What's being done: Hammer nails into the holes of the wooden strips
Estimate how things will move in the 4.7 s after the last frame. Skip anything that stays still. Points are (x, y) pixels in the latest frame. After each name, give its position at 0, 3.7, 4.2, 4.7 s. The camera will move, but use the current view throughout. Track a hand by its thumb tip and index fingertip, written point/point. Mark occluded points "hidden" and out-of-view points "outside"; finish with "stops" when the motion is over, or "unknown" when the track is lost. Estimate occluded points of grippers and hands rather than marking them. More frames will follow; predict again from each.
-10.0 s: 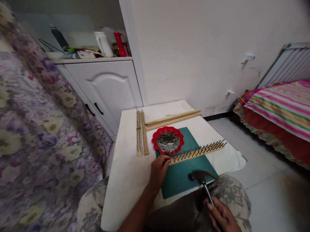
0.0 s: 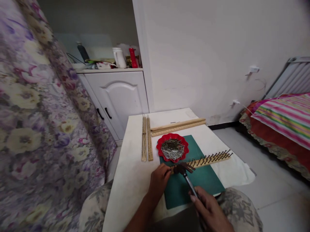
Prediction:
claw hammer: (190, 183) hidden hidden (181, 177)
left hand: (170, 171)/(172, 174) (163, 168)/(166, 170) (167, 167)/(168, 170) (168, 167)/(169, 170)

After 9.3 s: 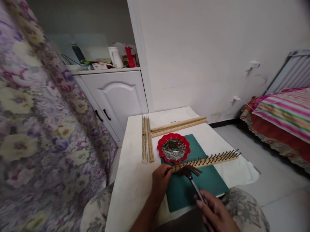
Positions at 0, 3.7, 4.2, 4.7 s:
left hand: (171, 170)/(174, 170) (166, 168)/(167, 167) stops

